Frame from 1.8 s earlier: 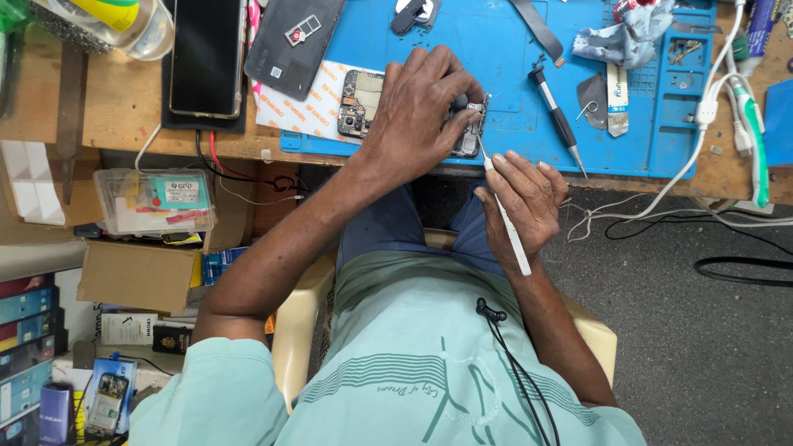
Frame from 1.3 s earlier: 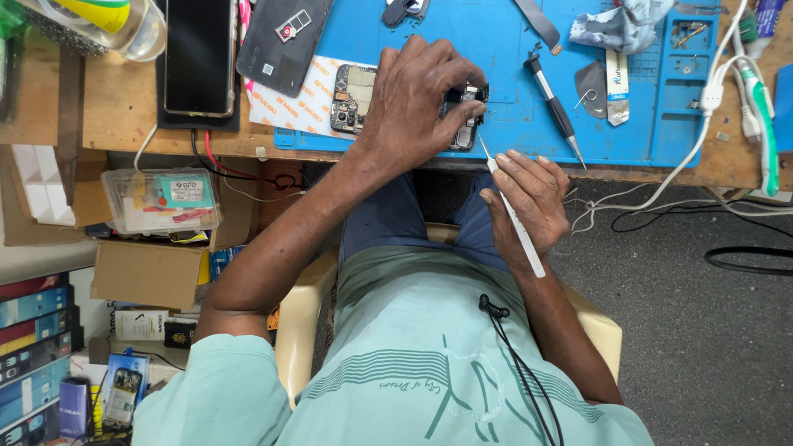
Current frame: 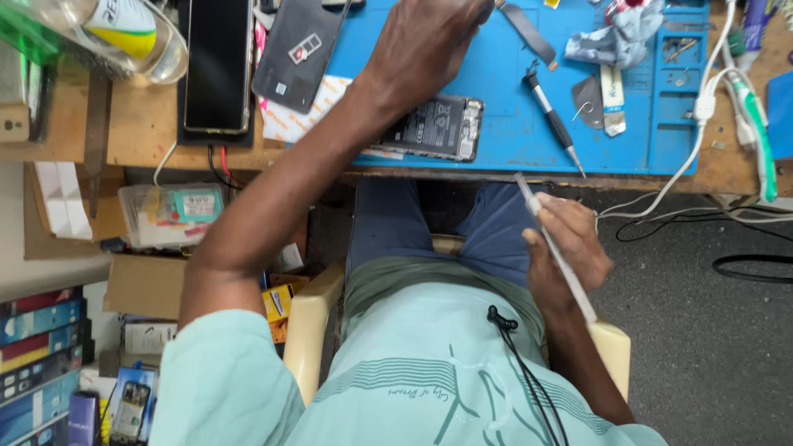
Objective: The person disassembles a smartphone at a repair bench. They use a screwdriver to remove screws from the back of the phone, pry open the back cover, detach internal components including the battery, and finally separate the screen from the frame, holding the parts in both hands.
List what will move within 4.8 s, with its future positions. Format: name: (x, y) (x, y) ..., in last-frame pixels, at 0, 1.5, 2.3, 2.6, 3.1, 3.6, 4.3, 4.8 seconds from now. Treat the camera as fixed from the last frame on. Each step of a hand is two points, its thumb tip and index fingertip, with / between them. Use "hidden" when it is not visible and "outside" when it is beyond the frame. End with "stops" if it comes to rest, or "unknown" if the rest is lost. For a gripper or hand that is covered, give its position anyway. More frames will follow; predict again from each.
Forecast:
silver tweezers: (555, 248) (627, 87) stops
left hand: (472, 25)/(479, 9) (436, 156)/(433, 80) (440, 155)/(430, 95) (439, 154)/(429, 96) (446, 156)/(451, 111) (447, 155)/(456, 112) (449, 153)/(460, 106) (428, 164)/(432, 82)
right hand: (523, 233)/(540, 216) (479, 105)/(482, 101) (481, 108)/(487, 102) (477, 116)/(486, 105) (481, 109)/(484, 98) stops

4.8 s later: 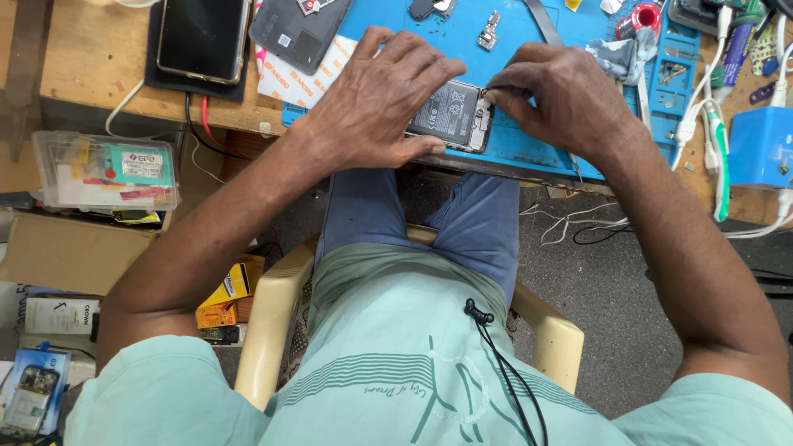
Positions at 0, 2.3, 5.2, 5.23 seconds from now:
right hand: (498, 96)/(498, 88) (606, 127)/(620, 101) (567, 104)/(574, 71) (577, 100)/(584, 66)

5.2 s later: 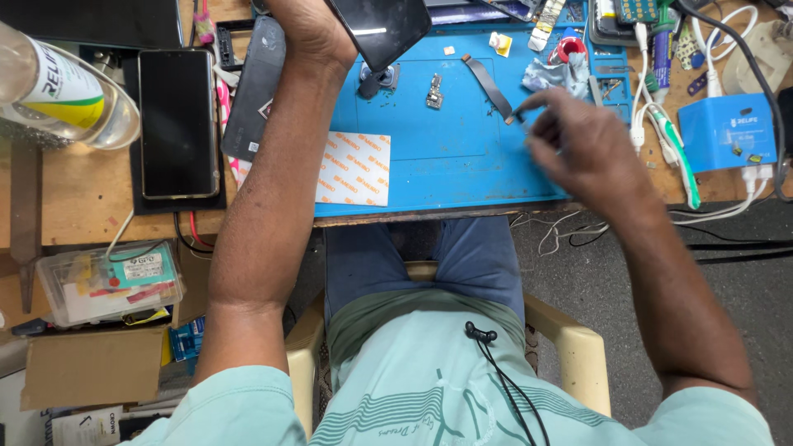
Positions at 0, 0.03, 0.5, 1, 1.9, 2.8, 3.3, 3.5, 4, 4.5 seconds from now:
thin dark metal pry card: (546, 140) (546, 140) (546, 140) (546, 140) (536, 127) (531, 175) (541, 134) (591, 65) outside outside
right hand: (528, 140)/(526, 110) (535, 134)/(534, 104) (445, 115)/(434, 88) (571, 108)/(567, 87) (541, 131)/(547, 119) (514, 200)/(505, 157) (554, 134)/(545, 120) (565, 55)/(563, 39) outside outside

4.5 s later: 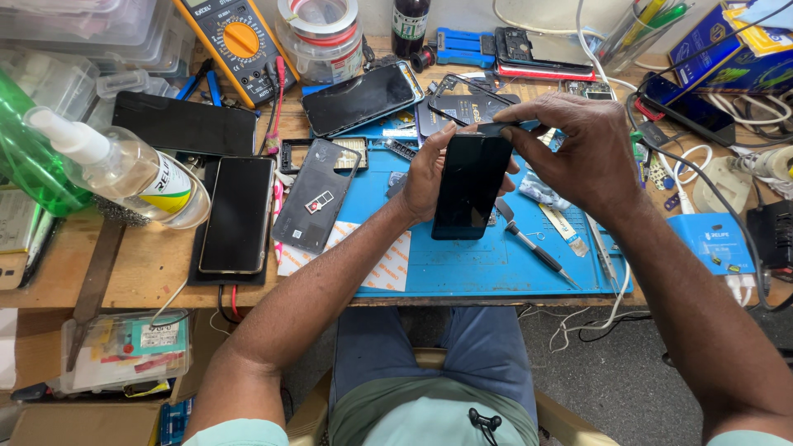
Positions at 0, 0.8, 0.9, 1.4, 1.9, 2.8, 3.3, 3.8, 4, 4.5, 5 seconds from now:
thin dark metal pry card: (501, 128) (500, 129) (500, 130) (488, 133) (490, 131) (487, 130) (486, 131) (485, 135) (495, 122) (497, 125) (496, 130)
left hand: (448, 129)/(506, 140) (449, 128)/(507, 139) (449, 129)/(507, 141) (450, 131)/(504, 145) (450, 127)/(504, 131) (448, 125)/(505, 153) (452, 126)/(505, 157) (443, 119)/(506, 144) (439, 120)/(504, 130) (442, 118)/(506, 134) (443, 118)/(502, 139)
right hand: (505, 135)/(503, 115) (502, 134)/(499, 119) (502, 133)/(499, 120) (498, 141)/(490, 128) (493, 147)/(492, 127) (486, 142)/(486, 122) (481, 139)/(483, 123) (481, 143)/(478, 127) (492, 131)/(496, 122) (495, 136)/(497, 122) (494, 139)/(501, 128)

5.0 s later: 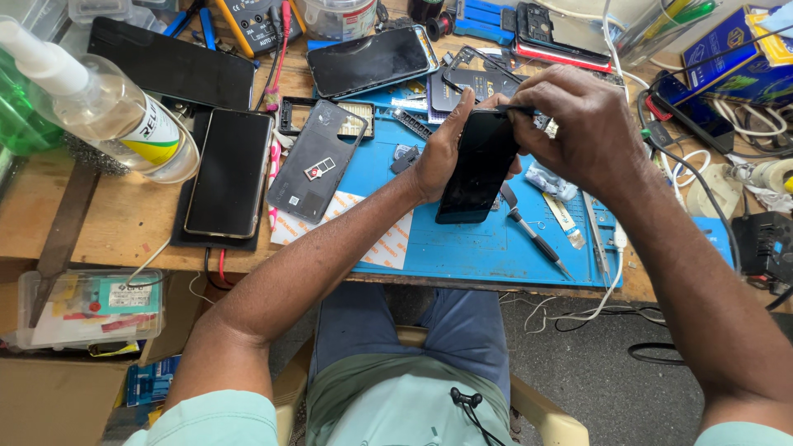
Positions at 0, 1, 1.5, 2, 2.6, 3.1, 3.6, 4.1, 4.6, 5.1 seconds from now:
opened black smartphone: (477, 166) (475, 168) (474, 168) (474, 169) (481, 165) (484, 168) (500, 176) (496, 189) (488, 192) (479, 215)
thin dark metal pry card: (517, 109) (501, 110) (495, 114) (491, 115) (496, 103) (495, 108) hidden hidden hidden hidden
left hand: (462, 91)/(519, 120) (465, 91)/(522, 120) (465, 90)/(517, 133) (467, 89)/(515, 135) (466, 92)/(522, 141) (472, 98)/(527, 133) (504, 156)/(533, 106) (500, 159)/(534, 121) (500, 136)/(523, 114) (505, 139)/(520, 132)
right hand: (513, 118)/(523, 107) (499, 119)/(504, 108) (488, 121)/(501, 107) (486, 124)/(497, 108) (496, 116)/(497, 101) (501, 118)/(495, 105) (545, 129)/(534, 108) (560, 151)/(530, 142) (542, 156)/(519, 150) (503, 195)/(500, 198)

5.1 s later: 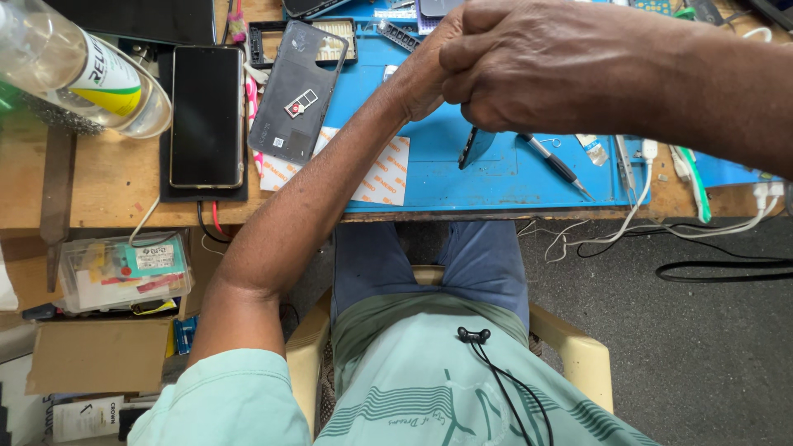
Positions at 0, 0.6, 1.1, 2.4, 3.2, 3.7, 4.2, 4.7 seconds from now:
opened black smartphone: (481, 134) (475, 135) (460, 137) (492, 109) (489, 112) (475, 101) (489, 107) (485, 107)
thin dark metal pry card: hidden hidden hidden (556, 42) (561, 48) (540, 55) (520, 78) (500, 104)
left hand: (508, 38)/(526, 28) (512, 59)/(528, 29) (458, 18)/(515, 22) (506, 99)/(545, 19) (487, 123)/(552, 31) outside/(524, 37) (481, 0)/(530, 56) (466, 20)/(522, 64)
right hand: (505, 106)/(502, 109) (516, 107)/(511, 102) (519, 98)/(532, 100) (573, 61)/(540, 26) (584, 60)/(577, 38) (526, 79)/(539, 64) (515, 97)/(532, 87) (498, 116)/(512, 107)

